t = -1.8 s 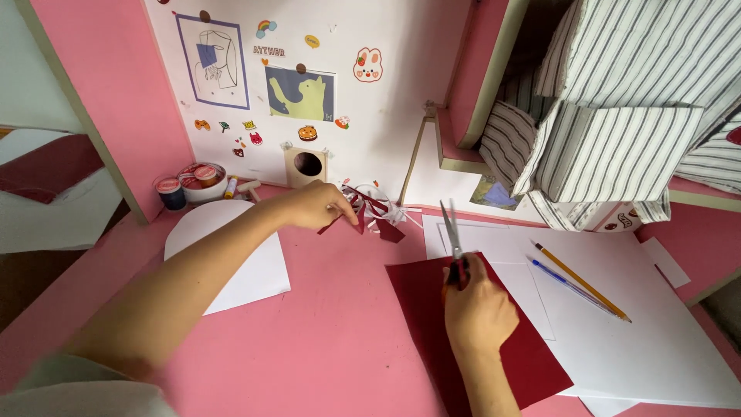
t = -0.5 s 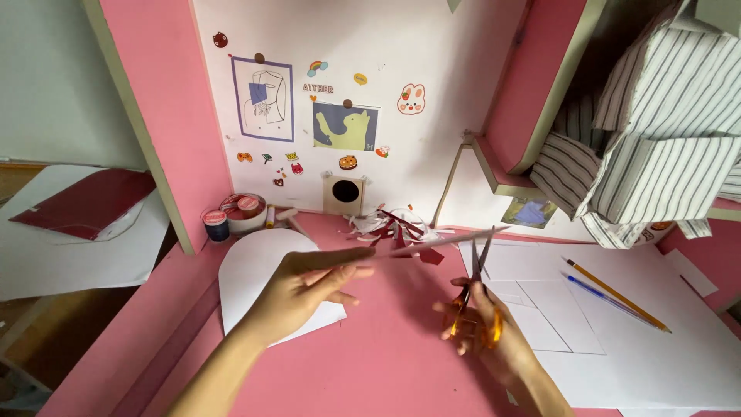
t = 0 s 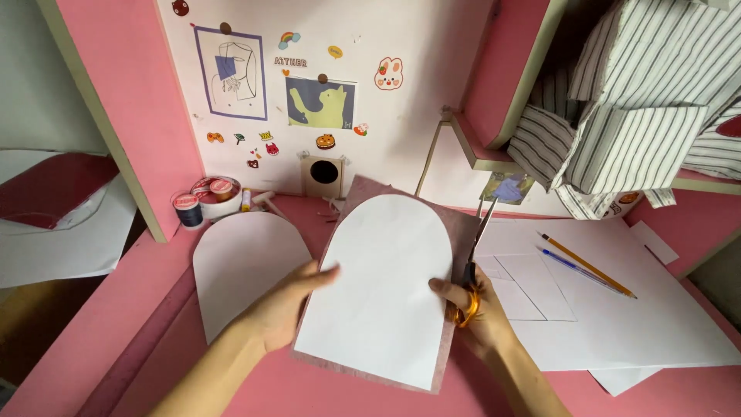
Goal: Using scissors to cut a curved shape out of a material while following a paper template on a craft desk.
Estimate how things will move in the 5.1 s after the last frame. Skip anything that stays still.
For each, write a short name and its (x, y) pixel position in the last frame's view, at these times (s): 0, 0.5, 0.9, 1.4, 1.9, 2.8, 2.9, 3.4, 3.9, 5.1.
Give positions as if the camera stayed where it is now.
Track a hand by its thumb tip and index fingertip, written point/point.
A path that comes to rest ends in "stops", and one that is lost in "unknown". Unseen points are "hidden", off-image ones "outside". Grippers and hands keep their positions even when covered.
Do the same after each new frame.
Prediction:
orange-handled scissors: (470, 271) (467, 269) (470, 267) (416, 286) (419, 288) stops
dark red sheet with white arch template: (384, 285) (374, 253) (314, 202) (296, 189) (298, 191) (295, 189) (294, 189) (291, 187) (292, 187) (313, 200)
left hand: (342, 267)/(353, 269) (359, 297)/(364, 267) (319, 247)/(318, 217) (301, 234)/(296, 208) (306, 236)/(298, 209) (306, 238)/(298, 207) (305, 239)/(297, 210) (302, 236)/(293, 208) (302, 236)/(295, 210) (312, 243)/(306, 215)
right hand: (430, 285)/(439, 272) (426, 288)/(437, 257) (430, 279)/(436, 257) (406, 309)/(398, 285) (408, 309)/(399, 295) (408, 313)/(401, 294) (410, 313)/(400, 294) (401, 312)/(399, 296) (406, 314)/(399, 297) (405, 303)/(401, 296)

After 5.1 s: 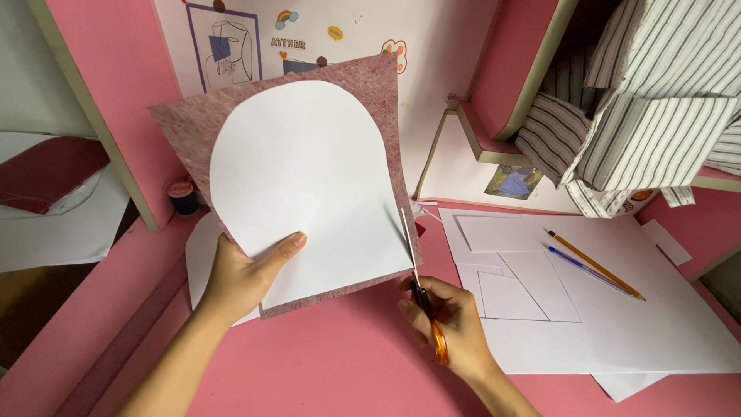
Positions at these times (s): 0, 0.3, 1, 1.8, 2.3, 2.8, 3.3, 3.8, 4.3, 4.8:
orange-handled scissors: (418, 287) (418, 286) (422, 288) (420, 287) (424, 290) (424, 289) (424, 291) (423, 291) (433, 291) (436, 290)
dark red sheet with white arch template: (306, 191) (304, 191) (315, 197) (314, 195) (323, 201) (321, 200) (325, 202) (325, 202) (338, 214) (347, 227)
left hand: (301, 237)/(297, 207) (303, 238)/(295, 204) (310, 245)/(307, 217) (310, 245)/(307, 217) (313, 250)/(312, 224) (312, 248)/(314, 225) (315, 249)/(316, 229) (314, 249)/(316, 232) (322, 257)/(324, 238) (330, 267)/(336, 249)
right hand: (401, 302)/(397, 293) (404, 299)/(398, 298) (403, 295)/(399, 306) (404, 299)/(403, 309) (407, 299)/(396, 287) (410, 304)/(414, 319) (407, 300)/(404, 313) (415, 311)/(425, 323) (412, 305)/(399, 288) (416, 307)/(405, 292)

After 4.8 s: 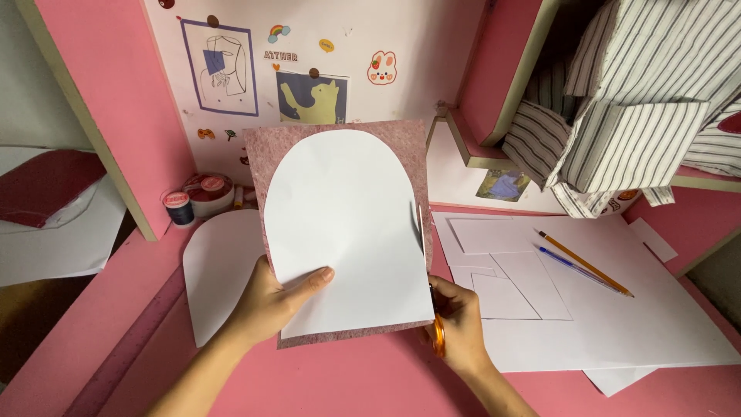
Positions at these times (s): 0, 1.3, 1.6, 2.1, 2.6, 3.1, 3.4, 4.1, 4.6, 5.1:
dark red sheet with white arch template: (344, 232) (353, 239) (357, 242) (360, 249) (352, 249) (338, 274) (345, 283) (343, 282) (341, 281) (337, 283)
left hand: (328, 270)/(334, 253) (337, 277)/(341, 254) (338, 280)/(343, 257) (340, 285)/(343, 251) (321, 270)/(330, 251) (314, 252)/(317, 248) (324, 258)/(320, 269) (321, 261)/(323, 251) stops
right hand: (412, 308)/(401, 294) (408, 306)/(406, 276) (412, 303)/(407, 276) (410, 303)/(408, 275) (416, 296)/(407, 292) (404, 299)/(394, 292) (402, 302)/(394, 282) (403, 301)/(395, 288) stops

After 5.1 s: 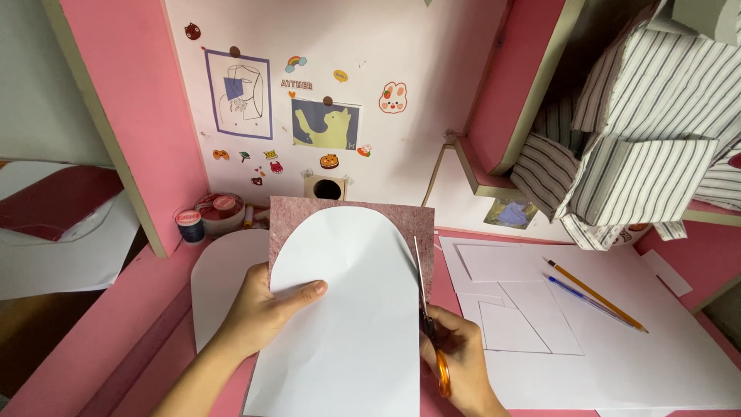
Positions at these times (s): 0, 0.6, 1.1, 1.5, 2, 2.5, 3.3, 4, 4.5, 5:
dark red sheet with white arch template: (342, 309) (337, 313) (337, 317) (332, 317) (329, 318) (328, 324) (325, 329) (325, 338) stops
left hand: (323, 285)/(326, 272) (322, 286)/(325, 276) (324, 290)/(327, 278) (321, 288)/(321, 284) (319, 290)/(321, 281) (319, 293)/(318, 286) (319, 297)/(320, 289) (320, 305)/(319, 294) stops
right hand: (409, 331)/(402, 316) (412, 333)/(399, 326) (418, 342)/(399, 330) (408, 336)/(402, 336) (411, 342)/(409, 353) (405, 334)/(408, 352) (409, 338)/(412, 355) (407, 336)/(408, 352) (405, 338)/(402, 351) (407, 339)/(418, 360)

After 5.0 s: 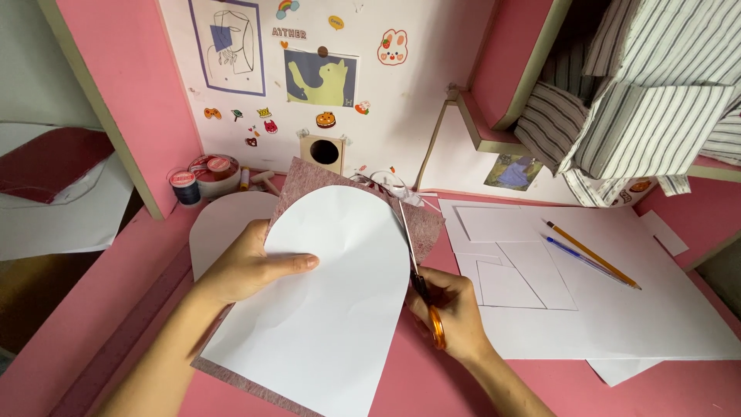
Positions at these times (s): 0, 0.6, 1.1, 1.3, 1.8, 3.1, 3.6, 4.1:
dark red sheet with white arch template: (321, 293) (315, 293) (317, 296) (313, 296) (307, 297) (315, 304) (308, 307) (303, 311)
left hand: (316, 259)/(317, 250) (313, 259)/(316, 245) (314, 262)/(313, 253) (312, 260)/(314, 230) (307, 262)/(316, 226) (315, 245)/(317, 252) (311, 247)/(320, 242) (303, 258)/(313, 249)
right hand: (405, 291)/(416, 310) (407, 297)/(418, 315) (405, 294)/(408, 310) (403, 295)/(399, 306) (406, 292)/(401, 307) (405, 290)/(394, 288) (407, 296)/(392, 292) (411, 308)/(400, 288)

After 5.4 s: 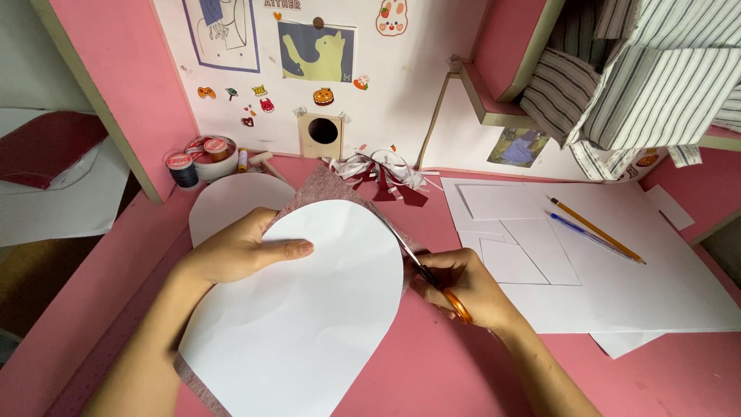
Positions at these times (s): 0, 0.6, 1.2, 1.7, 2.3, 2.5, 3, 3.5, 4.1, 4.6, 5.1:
orange-handled scissors: (420, 268) (419, 271) (418, 276) (417, 278) (410, 278) (410, 278) (409, 281) (405, 281) (405, 284) stops
dark red sheet with white arch template: (301, 305) (298, 309) (293, 314) (294, 326) (293, 326) (291, 327) (284, 329) (286, 331) (280, 330) (282, 332) (275, 337)
left hand: (293, 250)/(307, 241) (296, 256)/(310, 248) (294, 260)/(307, 254) (296, 269)/(308, 262) (309, 271)/(319, 266) (303, 271)/(312, 268) (300, 274)/(302, 275) (312, 279)/(312, 280) (313, 278)/(292, 283) (318, 283)/(297, 286) (319, 291)/(297, 293)
right hand: (412, 292)/(397, 274) (411, 296)/(397, 278) (416, 302)/(398, 280) (414, 305)/(396, 282) (405, 303)/(388, 282) (406, 303)/(389, 282) (406, 305)/(386, 282) (395, 303)/(379, 279) (393, 303)/(375, 279) stops

